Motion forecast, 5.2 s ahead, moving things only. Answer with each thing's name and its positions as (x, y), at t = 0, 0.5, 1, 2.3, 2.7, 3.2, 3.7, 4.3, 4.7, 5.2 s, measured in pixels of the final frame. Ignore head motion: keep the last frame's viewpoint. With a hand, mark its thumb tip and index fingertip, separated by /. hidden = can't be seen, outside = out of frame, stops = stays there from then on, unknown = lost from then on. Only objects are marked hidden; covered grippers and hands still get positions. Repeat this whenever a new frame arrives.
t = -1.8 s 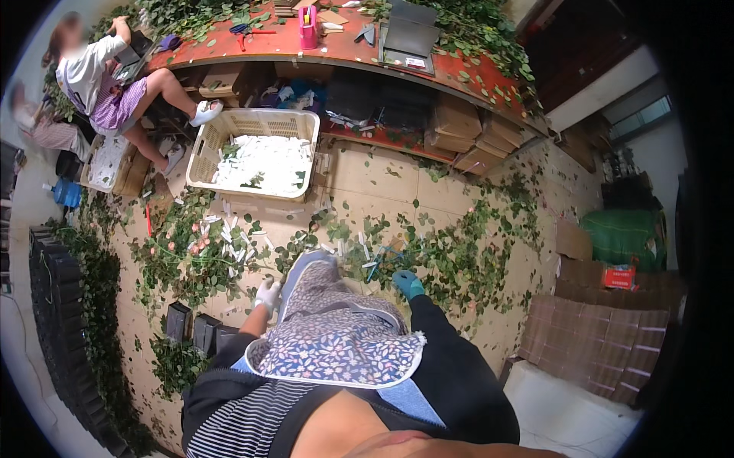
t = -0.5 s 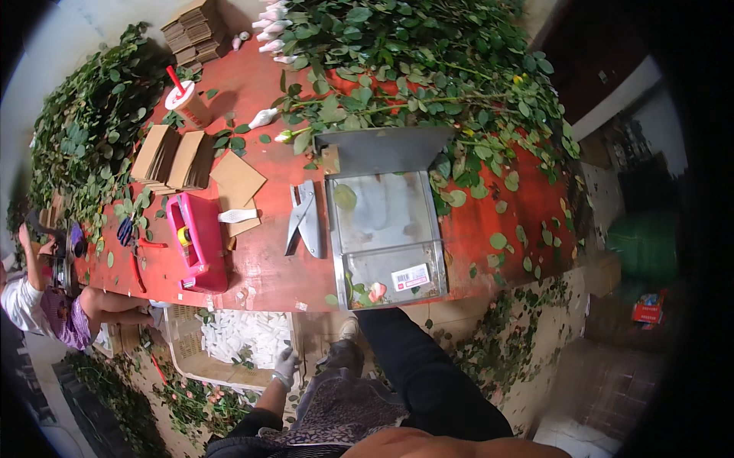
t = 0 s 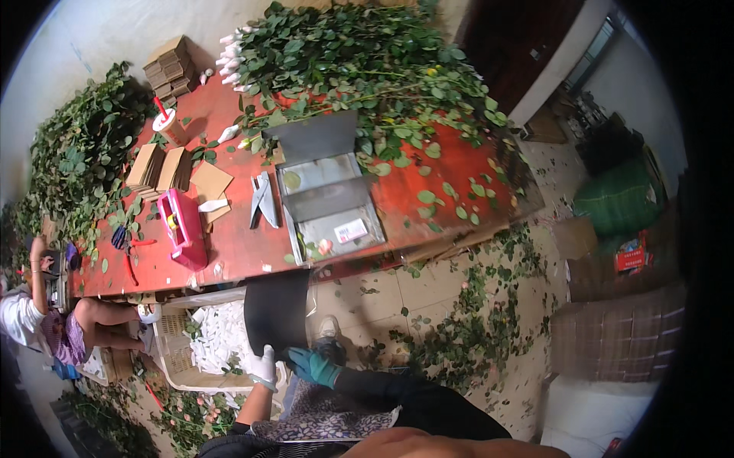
black wrapping sheet: (276, 311) (330, 434) (423, 410) (301, 157) (313, 198) (327, 220) (326, 201) (329, 232) (305, 235) (311, 234)
left hand: (265, 346)/(259, 337) outside/(356, 440) (387, 447)/(412, 437) (316, 255)/(316, 228) (281, 214)/(294, 209) (295, 228)/(301, 213) (293, 230)/(293, 212) (303, 242)/(305, 222) (285, 237)/(292, 232) (231, 181)/(191, 157)
right hand: (291, 365)/(284, 351) (364, 391)/(363, 380) (486, 363)/(475, 349) (331, 223)/(316, 214) (325, 234)/(313, 224) (419, 216)/(415, 202) (408, 166)/(405, 164) (368, 234)/(358, 230) (330, 238)/(312, 208) (330, 240)/(314, 213)

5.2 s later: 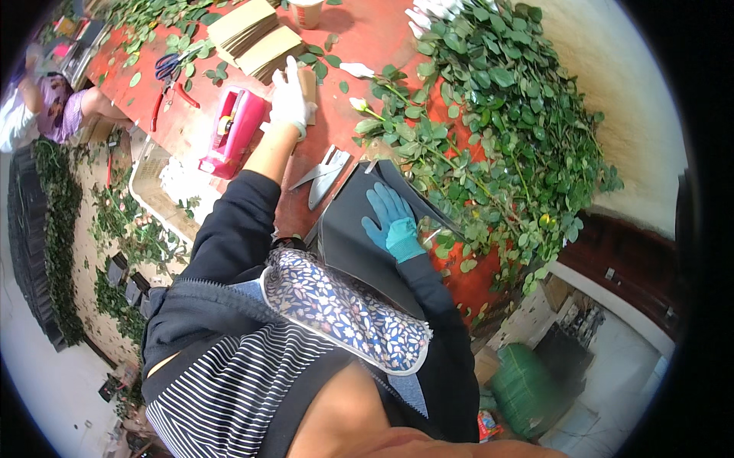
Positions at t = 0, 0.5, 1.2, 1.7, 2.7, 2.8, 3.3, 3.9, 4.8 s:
black wrapping sheet: (365, 229) (370, 252) (396, 215) (380, 237) (393, 234) stops
brown cardboard piece: (305, 87) (362, 214) (365, 200) (366, 202) (367, 200) (369, 199) (370, 201) (364, 202) (360, 193)
rose with bare pale bud: (413, 143) (413, 143) (413, 143) (413, 143) (393, 255) (395, 258) (380, 249) (388, 246) (388, 246)
leafy rose with white net sleeve: (413, 103) (413, 103) (413, 103) (413, 103) (413, 103) (413, 103) (413, 103) (419, 116) (456, 150)
rose with white net sleeve: hidden hidden hidden hidden (428, 170) (428, 170) (428, 170) (428, 170) (469, 182)
left hand: (315, 105)/(289, 59) (345, 215)/(347, 210) (353, 205)/(345, 198) (345, 200)/(363, 195) (342, 211)/(344, 205) (346, 205)/(361, 197) (339, 221)/(350, 204) (337, 228)/(339, 199) (336, 218)/(330, 201)
right hand: (368, 219)/(372, 191) (369, 216)/(371, 190) (365, 228)/(365, 197) (367, 236)/(369, 212) (456, 288)/(448, 263) (433, 288)/(427, 273) (403, 279)/(401, 264) (429, 142)/(435, 127) (487, 194)/(487, 174)

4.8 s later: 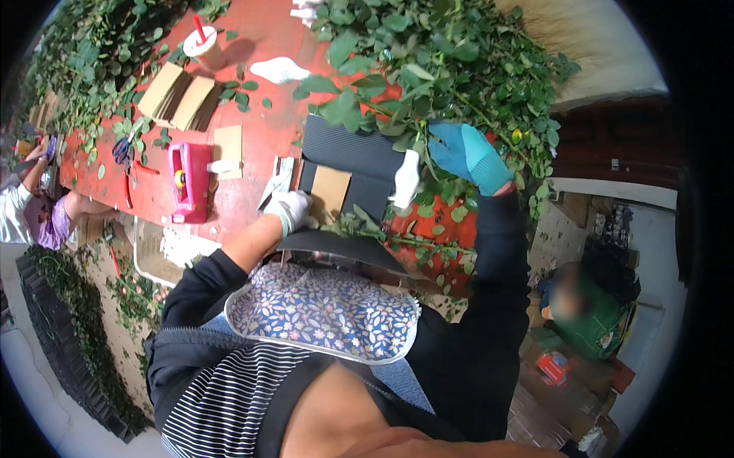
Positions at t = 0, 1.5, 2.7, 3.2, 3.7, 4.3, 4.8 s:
leafy rose with white net sleeve: (384, 112) (401, 199) (390, 223) stops
rose with white net sleeve: (419, 137) (436, 202) (447, 216) (440, 64) (420, 83) (410, 93) (382, 127)
left hand: (317, 224)/(307, 211) (321, 224)/(310, 210) (313, 220)/(322, 210) (319, 219)/(323, 206) (318, 227)/(324, 214) (318, 236)/(315, 224) (314, 246)/(317, 230)
right hand: (441, 141)/(435, 122) (441, 225)/(443, 220) (449, 217)/(440, 206) (470, 92)/(471, 72) (421, 154)/(407, 134) (401, 106)/(395, 84) (383, 45)/(384, 29)

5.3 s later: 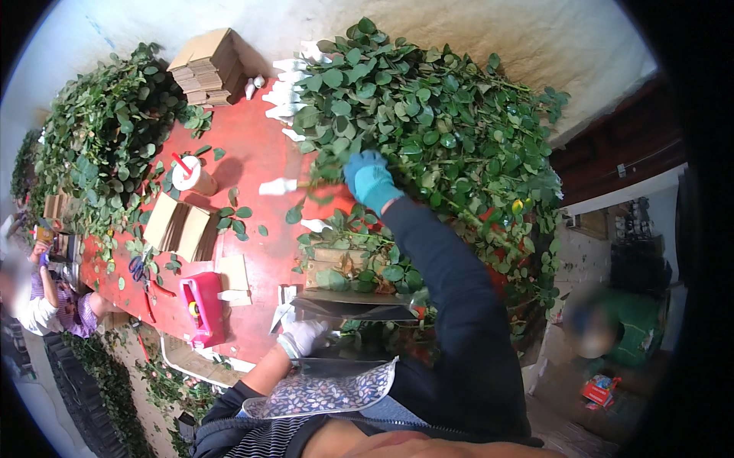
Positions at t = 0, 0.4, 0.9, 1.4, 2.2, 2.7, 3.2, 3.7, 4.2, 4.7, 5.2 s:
long rose with white net sleeve: (356, 185) (394, 191) (346, 367) (370, 312) (379, 321) (379, 321) (379, 321) hidden hidden hidden hidden
pair of sleeved roses: hidden hidden hidden hidden hidden (379, 146) (372, 213) (384, 303) (394, 299) (386, 297) (381, 300)
left hand: (326, 342)/(326, 329) (325, 336)/(326, 324) (307, 349)/(309, 336) (330, 313)/(334, 312) (324, 328)/(326, 311) (323, 321)/(327, 312) (330, 320)/(335, 313) (321, 319)/(322, 307) (326, 318)/(333, 303) (322, 320)/(333, 302) (324, 322)/(330, 296)
right hand: (355, 178)/(352, 173) (386, 196)/(381, 179) (355, 353)/(345, 340) (401, 303)/(396, 299) (415, 305)/(413, 299) (372, 160)/(377, 148) (401, 230)/(401, 217) (414, 310)/(413, 299) (419, 300)/(419, 290) (421, 298)/(421, 288) (355, 299)/(354, 281)

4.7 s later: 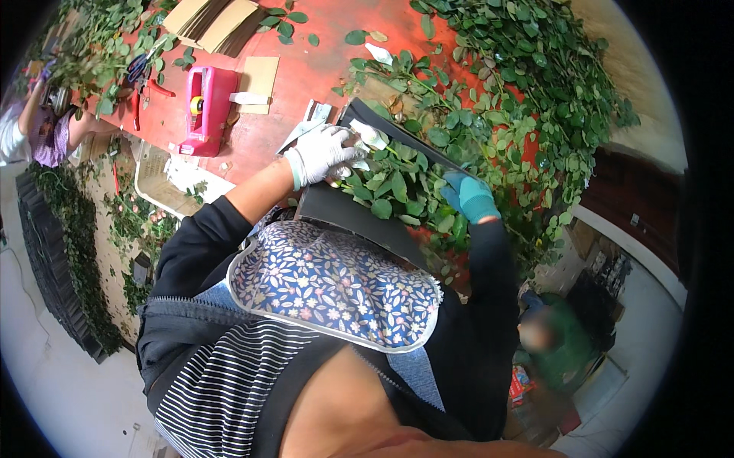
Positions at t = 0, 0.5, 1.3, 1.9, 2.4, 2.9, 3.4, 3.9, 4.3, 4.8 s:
pair of sleeved roses: (419, 169) (415, 169) (416, 178) (406, 176) (404, 176) (408, 171) (417, 167) stops
bunch of white net sleeves: hidden hidden (356, 152) (342, 152) (345, 155) (330, 164) (326, 169) (217, 201) hidden hidden
left hand: (339, 168)/(361, 151) (341, 170)/(360, 143) (348, 129)/(350, 134) (332, 137)/(331, 135) (347, 162)/(347, 153) (335, 168)/(330, 165) (335, 166)/(332, 170) (222, 196)/(211, 192) (271, 184)/(272, 180) (338, 186)/(353, 187)
right hand: (448, 188)/(450, 178) (382, 158)/(387, 138) (382, 162)/(382, 145) (382, 160)/(382, 143) (382, 163)/(384, 142) (388, 159)/(388, 143) (373, 189)/(377, 187) (377, 189)/(380, 189) (380, 187)/(385, 187) (377, 183)/(385, 181)

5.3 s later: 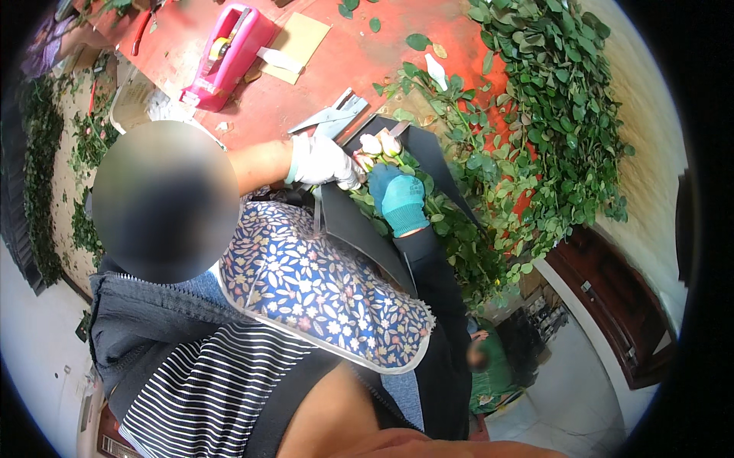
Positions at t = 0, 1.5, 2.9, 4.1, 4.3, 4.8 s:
pair of sleeved roses: (427, 189) (428, 198) (420, 208) (422, 183) stops
left hand: (342, 181)/(358, 186) (369, 175)/(377, 167) (359, 158)/(379, 147) (372, 154)/(389, 144) (378, 152)/(388, 145) (378, 140)/(395, 135)
right hand: (377, 180)/(381, 178) (398, 165)/(406, 168) (393, 174)/(403, 158) (425, 183)/(431, 175) (429, 186)/(435, 176) (452, 290)/(460, 280)

